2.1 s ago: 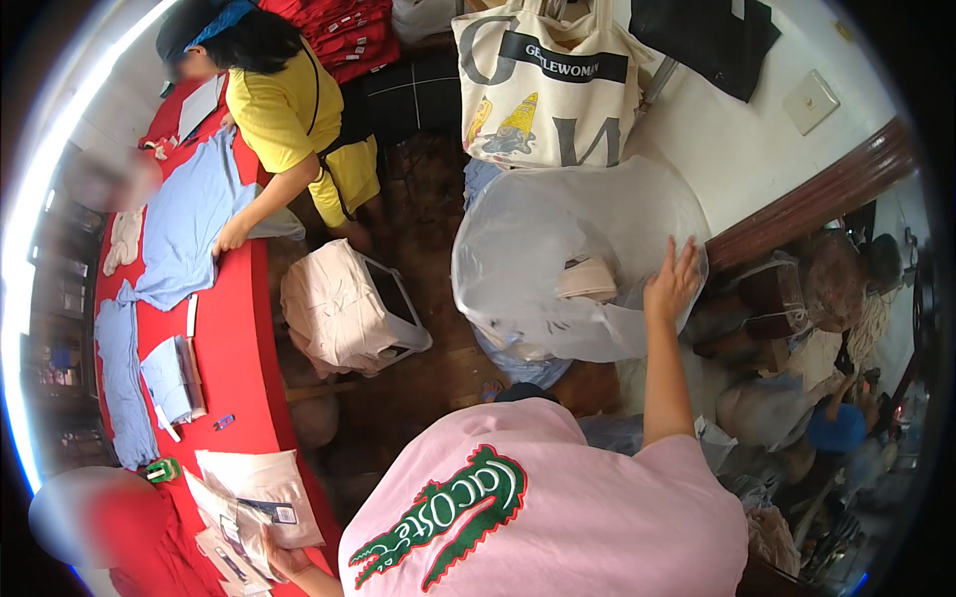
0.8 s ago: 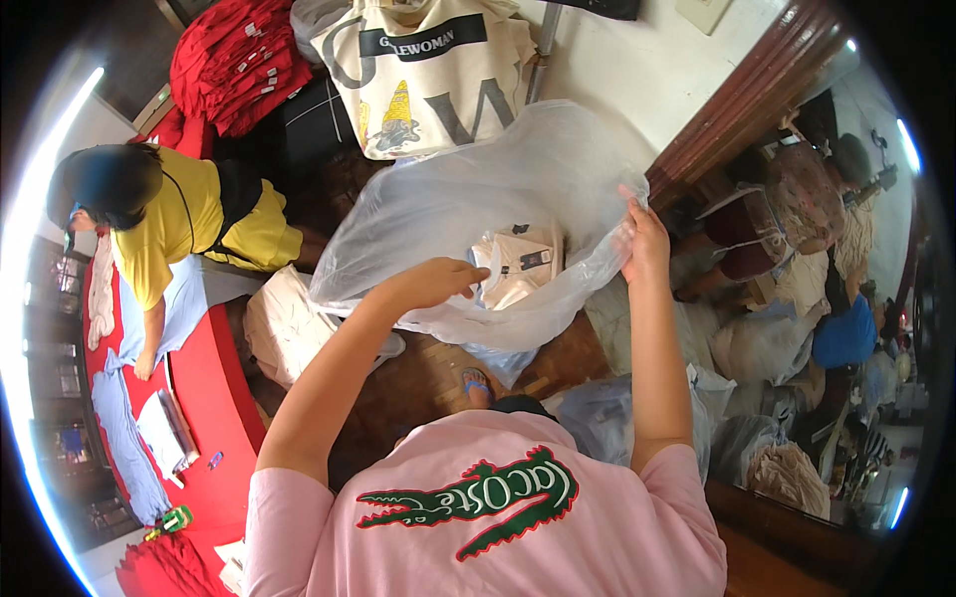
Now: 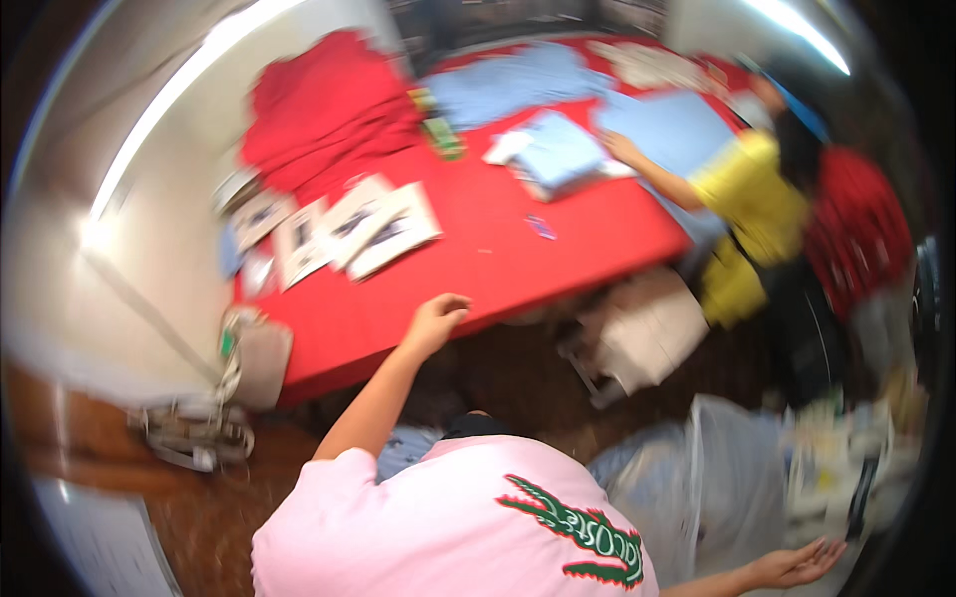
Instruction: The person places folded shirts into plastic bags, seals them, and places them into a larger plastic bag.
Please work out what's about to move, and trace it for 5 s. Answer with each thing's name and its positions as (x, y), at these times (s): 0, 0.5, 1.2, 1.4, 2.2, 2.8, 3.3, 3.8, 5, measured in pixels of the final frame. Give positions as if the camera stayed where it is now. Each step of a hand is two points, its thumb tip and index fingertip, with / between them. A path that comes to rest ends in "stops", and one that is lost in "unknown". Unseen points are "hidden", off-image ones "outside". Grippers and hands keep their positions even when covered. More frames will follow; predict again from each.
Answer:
large translucent plastic bag: (717, 485) (717, 485) (717, 485) (717, 485) (717, 485) (717, 485) (717, 485) (717, 485) (743, 571)
bagged beige shirt: (303, 242) (303, 242) (276, 230) (302, 218) (447, 302) (490, 280) (757, 552) (688, 556) hidden
pair of bagged beige shirts: (381, 227) (381, 227) (363, 232) (379, 239) (393, 261) (500, 202) (812, 554) (706, 563) hidden
bagged beige shirt: (261, 216) (261, 216) (261, 216) (261, 216) (277, 215) (268, 210) (433, 160) (641, 336) (727, 554)
left hand: (465, 311)/(468, 304) (305, 284)/(300, 285) (273, 235)/(269, 226) (282, 224)/(284, 214) (305, 225)/(306, 230) (264, 214)/(274, 214) (395, 162)/(411, 157) (569, 271)/(577, 264) (690, 553)/(694, 546)
right hand: (824, 549)/(841, 542) (503, 225)/(504, 234) (405, 215)/(419, 216) (410, 216)/(417, 218) (448, 261)/(456, 251) (528, 273)/(561, 250) outside (715, 578)/(732, 580) outside

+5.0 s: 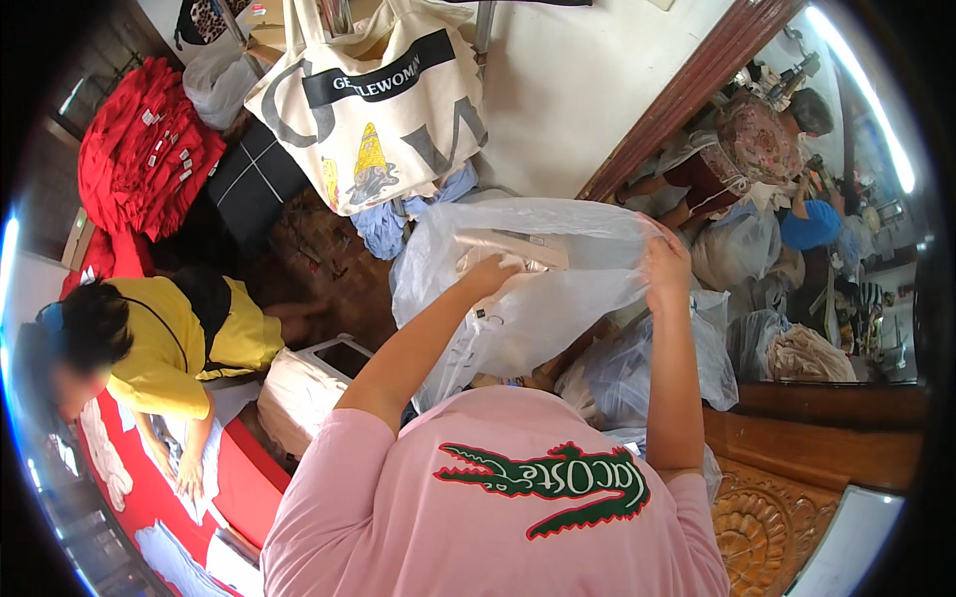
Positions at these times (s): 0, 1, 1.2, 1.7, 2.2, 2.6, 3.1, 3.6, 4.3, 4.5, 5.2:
large translucent plastic bag: (530, 291) (500, 212) (522, 200) (551, 176) (486, 249) (457, 293) hidden hidden hidden hidden hidden
left hand: (521, 273)/(512, 261) (430, 118)/(450, 125) (423, 97)/(438, 104) (521, 117)/(523, 115) (479, 500)/(477, 498) (518, 557)/(518, 556) outside outside outside outside outside
right hand: (647, 232)/(638, 220) (647, 28)/(629, 9) (600, 35)/(590, 13) (509, 277)/(482, 275) (518, 213)/(516, 194) (480, 356)/(451, 351) (413, 447)/(390, 439) (353, 551)/(318, 544) (334, 563)/(305, 563) (334, 561)/(305, 561) unknown

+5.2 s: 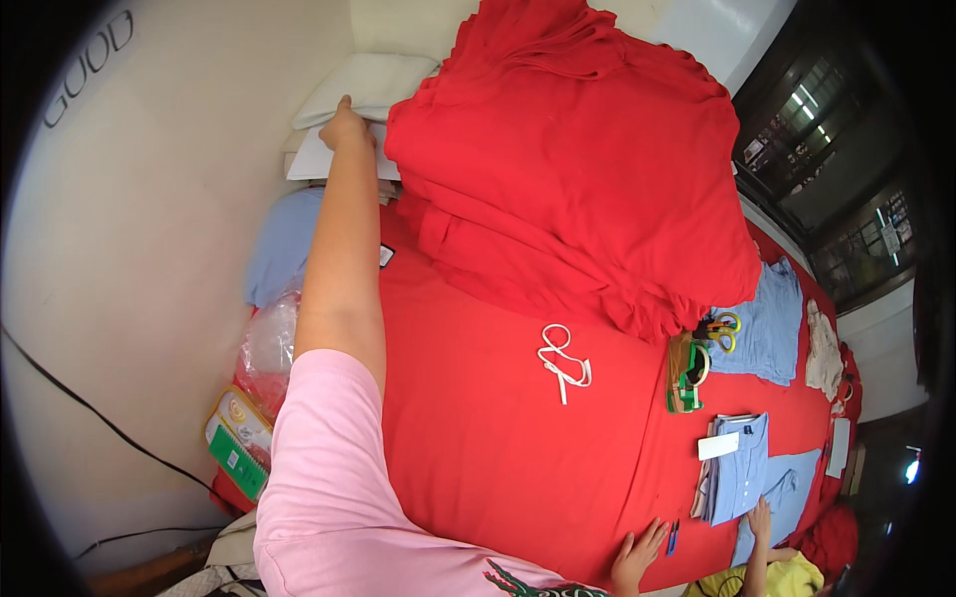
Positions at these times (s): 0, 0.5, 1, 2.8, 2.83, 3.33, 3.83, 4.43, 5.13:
stack of clear plastic bags: (363, 90) (344, 90) (325, 285) (345, 405) stops
folded bundle of clear plastic bags: hidden hidden hidden hidden hidden (427, 462) (409, 429) (420, 446) (420, 446)
clear plastic bag: hidden hidden hidden (431, 394) (451, 411) (498, 482) (518, 480) (592, 526) (599, 550)
left hand: (345, 96)/(347, 112) (325, 115)/(322, 105) (348, 350)/(320, 327) (451, 453)/(461, 429) (478, 469)/(488, 445) (490, 471)/(487, 434) (407, 416)/(413, 376) (531, 489)/(523, 450) (593, 596)/(616, 576)

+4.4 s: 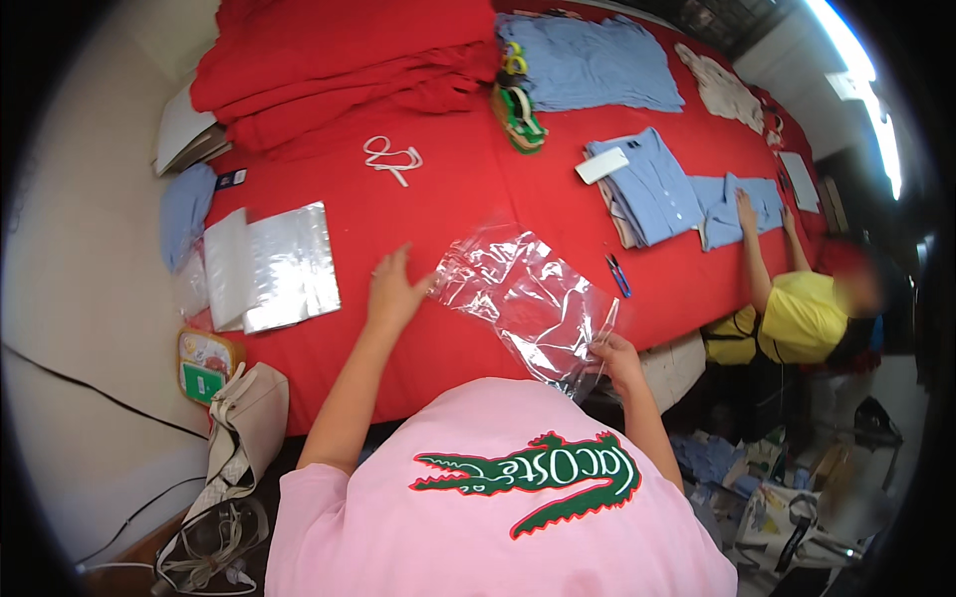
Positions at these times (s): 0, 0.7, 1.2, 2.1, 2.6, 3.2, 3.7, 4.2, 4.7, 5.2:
stack of clear plastic bags: (239, 269) (239, 269) (239, 269) (239, 269) (239, 269) (239, 269) (239, 269) (247, 268) (302, 247) (446, 283)
folded bundle of clear plastic bags: (291, 266) (291, 266) (295, 263) (380, 264) (381, 255) (147, 121) (179, 110) stops
clear plastic bag: (530, 303) (537, 315) (467, 281) (438, 214) (397, 236) (141, 121) hidden hidden hidden hidden
crumpled clear plastic wrapper: (190, 284) (190, 284) (190, 284) (190, 284) (190, 284) (190, 284) (190, 284) (190, 284) (190, 284) (329, 221)
left hand: (426, 276)/(401, 245) (556, 366)/(569, 335) (284, 302)/(253, 312) (377, 300)/(377, 287) (373, 284)/(361, 260) (159, 139)/(142, 146) (229, 184)/(203, 191) (280, 283)/(232, 277) (319, 281)/(275, 252) (415, 273)/(397, 231)
right hand: (594, 344)/(590, 336) (582, 328)/(571, 310) (503, 292)/(500, 277) (446, 237)/(444, 231) (427, 259)/(431, 250) (439, 259)/(437, 246) (440, 258)/(438, 251) (440, 257)/(435, 248) (434, 255)/(433, 241) (482, 244)/(497, 237)

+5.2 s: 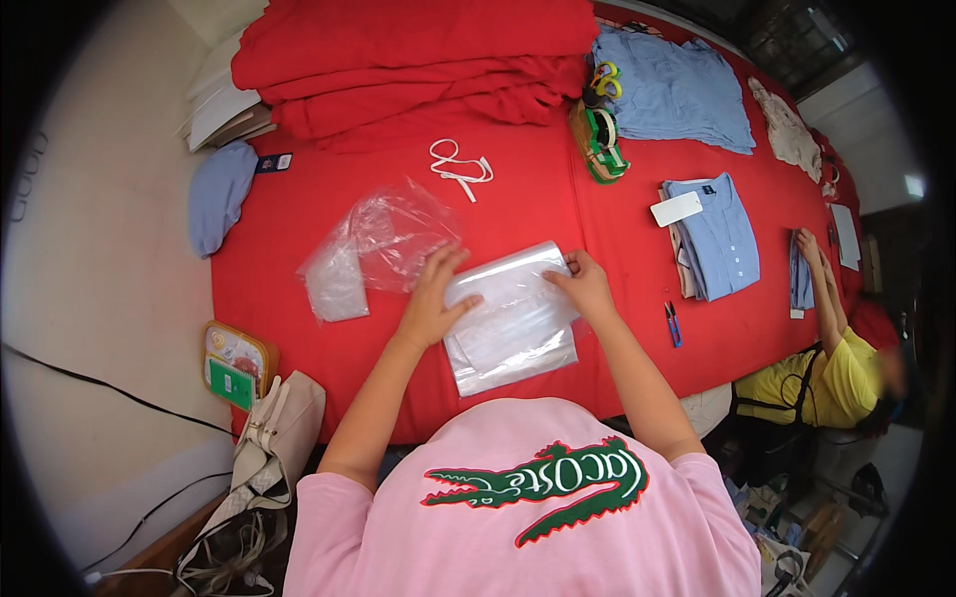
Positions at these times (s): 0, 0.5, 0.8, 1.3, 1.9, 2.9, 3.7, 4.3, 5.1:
stack of clear plastic bags: (509, 318) (490, 319) (475, 273) (483, 275) (473, 288) (478, 319) (342, 272) stops
clear plastic bag: hidden hidden hidden hidden hidden (581, 257) (580, 361) (658, 432) (719, 426)
crumpled clear plastic wrapper: (391, 239) (262, 225) stops
left hand: (476, 298)/(461, 250) (302, 266)/(291, 265) (367, 273)/(370, 268) (430, 282)/(424, 281) (430, 283)/(428, 260) (445, 302)/(446, 286) (494, 321)/(482, 288) (689, 425)/(694, 415) (693, 238)/(660, 209)
right hand: (547, 273)/(561, 266) (546, 264)/(535, 273) (548, 230)/(535, 233) (550, 292)/(558, 295) (541, 239)/(565, 210) (631, 288)/(632, 289) (649, 410)/(648, 402) (680, 428)/(699, 402) (739, 435)/(740, 435)

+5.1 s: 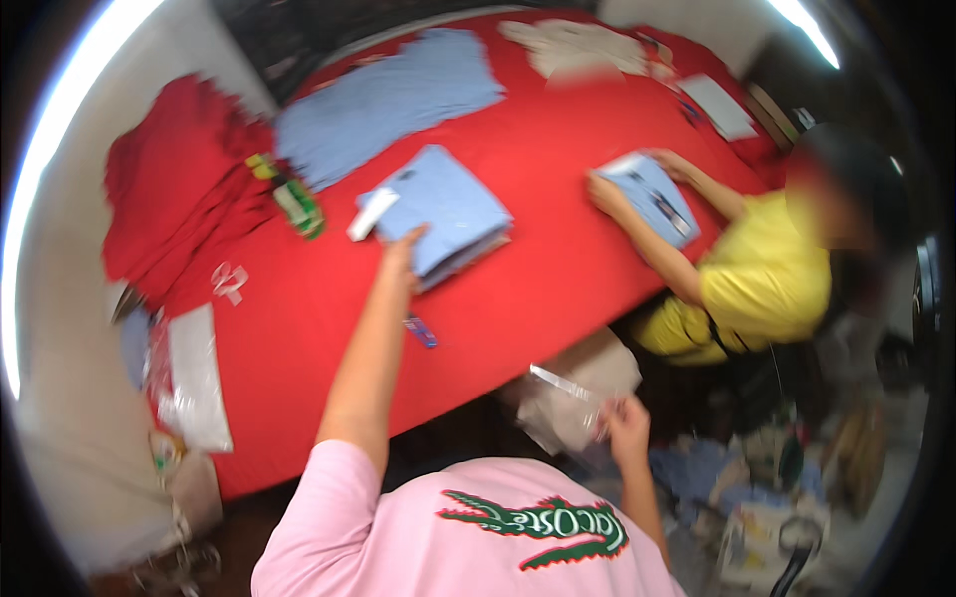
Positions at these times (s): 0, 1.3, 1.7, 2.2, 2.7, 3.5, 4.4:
clear plastic bag: (565, 406) (474, 400) (442, 463) (420, 434) (430, 439) (421, 478) (205, 420)
folded blue shirt with tag: (441, 212) (320, 409) (324, 412) (325, 413) (304, 419) (312, 417) (312, 417)
left hand: (422, 230)/(394, 222) (316, 443)/(304, 419) (297, 448)/(294, 436) (261, 394)/(258, 389) (388, 458)/(380, 439) (400, 512)/(397, 490) (207, 429)/(200, 422)
right hand: (605, 405)/(607, 405) (519, 381)/(535, 374) (432, 448)/(434, 440) (423, 452)/(425, 431) (439, 442)/(447, 442) (445, 498)/(434, 489) (193, 352)/(180, 324)

